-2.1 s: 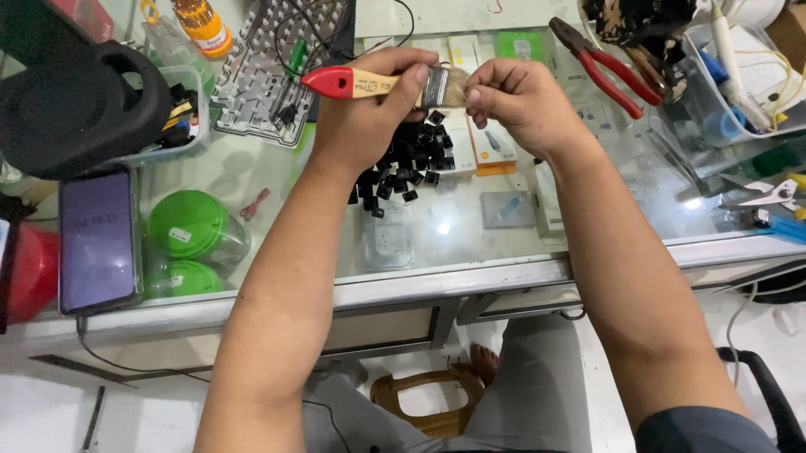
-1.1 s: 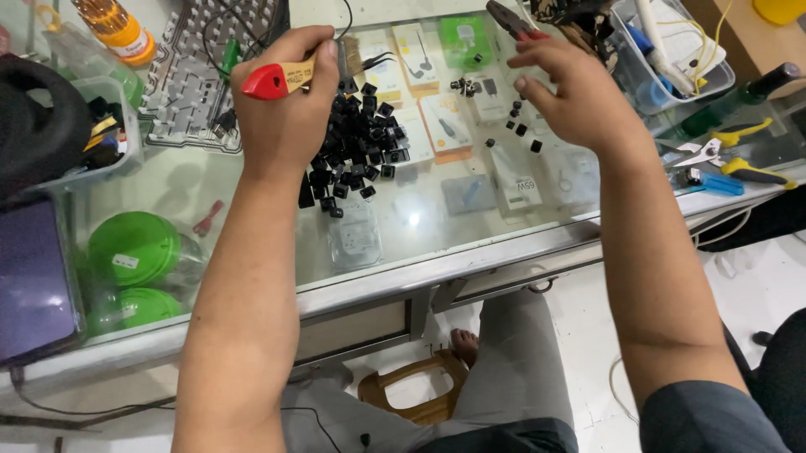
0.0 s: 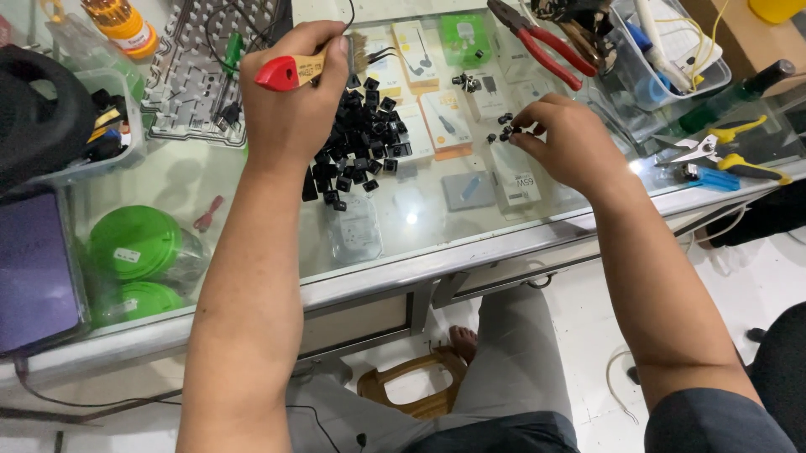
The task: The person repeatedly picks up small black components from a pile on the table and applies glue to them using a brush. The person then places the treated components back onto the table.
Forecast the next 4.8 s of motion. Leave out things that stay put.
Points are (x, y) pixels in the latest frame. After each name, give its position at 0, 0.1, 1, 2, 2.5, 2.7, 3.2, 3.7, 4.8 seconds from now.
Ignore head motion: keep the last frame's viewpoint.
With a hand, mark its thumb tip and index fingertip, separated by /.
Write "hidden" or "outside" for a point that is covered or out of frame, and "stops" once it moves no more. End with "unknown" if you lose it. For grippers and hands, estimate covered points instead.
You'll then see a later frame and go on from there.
wooden paintbrush with red handle tip: (311, 67) (313, 66) (336, 77) (332, 72) (334, 67) (336, 72) (329, 68) (288, 57) (305, 63)
small black keycap: (516, 130) (523, 106) (406, 73) (404, 65) (411, 60) (416, 51) (411, 54) hidden hidden
left hand: (339, 41)/(345, 33) (339, 41)/(345, 35) (369, 58)/(380, 50) (369, 52)/(374, 35) (365, 49)/(374, 33) (368, 53)/(376, 35) (358, 48)/(364, 31) (310, 27)/(313, 10) (337, 45)/(347, 41)
right hand: (513, 136)/(517, 127) (522, 114)/(520, 108) (408, 82)/(404, 66) (412, 61)/(400, 73) (409, 72)/(412, 57) (415, 61)/(416, 44) (413, 63)/(416, 53) (426, 59)/(409, 56) (399, 78)/(398, 54)

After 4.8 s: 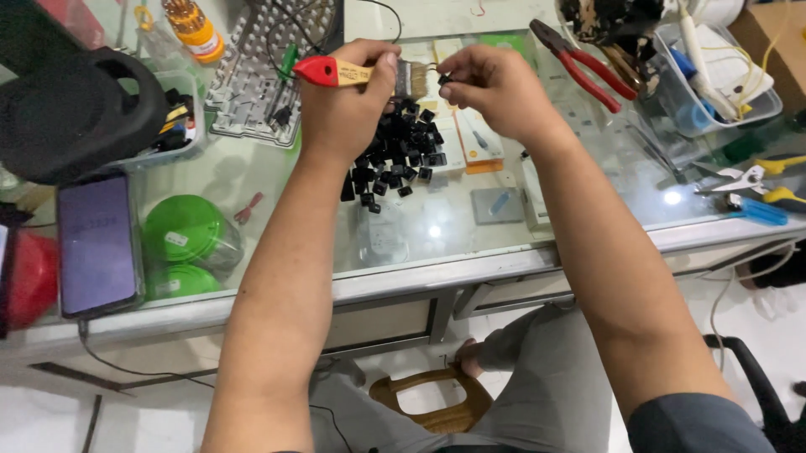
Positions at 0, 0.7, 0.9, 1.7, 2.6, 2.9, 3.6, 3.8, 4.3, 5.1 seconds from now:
wooden paintbrush with red handle tip: (360, 74) (400, 105) (400, 101) (362, 74) (358, 70) (361, 70) (396, 84) stops
small black keycap: (445, 79) (462, 121) (463, 118) (412, 108) hidden hidden hidden hidden hidden hidden
small black keycap: hidden hidden hidden hidden (492, 97) (501, 94) (464, 73) (466, 70) (462, 73) (463, 78)
left hand: (391, 59)/(400, 55) (437, 106)/(448, 102) (440, 110)/(451, 99) (393, 53)/(400, 48) (384, 50)/(390, 41) (389, 52)/(392, 44) (432, 83)/(436, 64) (432, 77)/(438, 63) (423, 72)/(428, 64) (430, 68)/(435, 52)
right hand: (443, 92)/(444, 70) (458, 133)/(456, 124) (460, 128)/(459, 120) (423, 124)/(406, 96) (495, 85)/(494, 84) (495, 99)/(494, 98) (463, 81)/(464, 63) (466, 76)/(467, 57) (468, 73)/(465, 56) (462, 83)/(457, 72)

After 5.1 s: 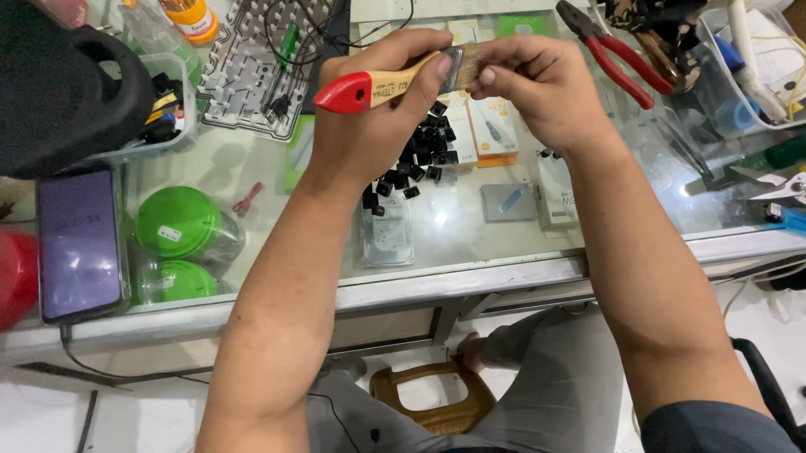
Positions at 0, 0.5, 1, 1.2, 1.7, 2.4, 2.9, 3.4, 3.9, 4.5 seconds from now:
wooden paintbrush with red handle tip: (397, 83) (402, 92) (409, 93) (410, 89) (357, 64) (386, 79) (363, 64) (371, 67) stops
small black keycap: (479, 70) (487, 66) (486, 73) (481, 76) (437, 90) hidden hidden hidden hidden hidden
small black keycap: hidden hidden hidden hidden hidden (468, 82) (447, 106) hidden hidden hidden
left hand: (442, 62)/(449, 43) (446, 73)/(454, 59) (457, 77)/(465, 51) (440, 71)/(450, 61) (391, 31)/(398, 19) (432, 62)/(438, 48) (401, 42)/(408, 25) (406, 47)/(410, 34) (406, 49)/(411, 39) (408, 53)/(412, 44)
right hand: (477, 76)/(473, 63) (484, 62)/(482, 56) (482, 77)/(484, 75) (487, 73)/(485, 66) (453, 91)/(438, 82) (471, 77)/(465, 77) (449, 105)/(450, 100) (543, 95)/(534, 92) (560, 67)/(556, 50) (560, 160)/(531, 139)

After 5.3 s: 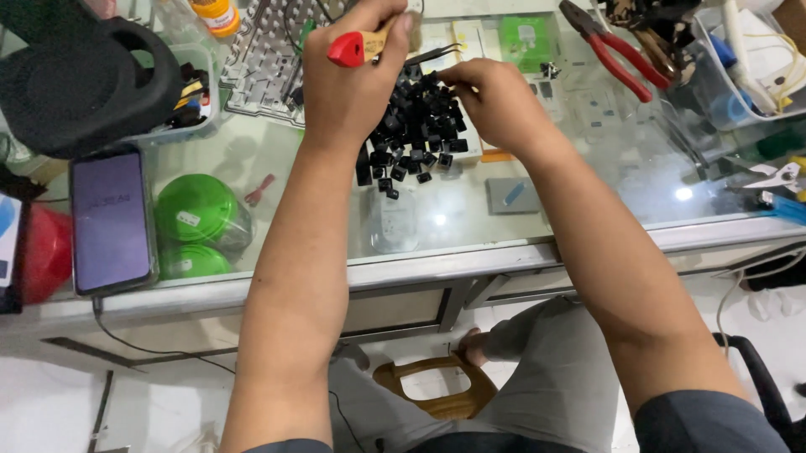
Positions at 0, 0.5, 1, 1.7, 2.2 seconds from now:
wooden paintbrush with red handle tip: (373, 43) (336, 26) (354, 32) (266, 33) (251, 25)
left hand: (403, 19)/(406, 24) outside (378, 0)/outside outside outside
right hand: (465, 88)/(443, 78) (553, 62)/(549, 52) (538, 53)/(529, 40) (536, 40)/(537, 46) (314, 181)/(305, 121)

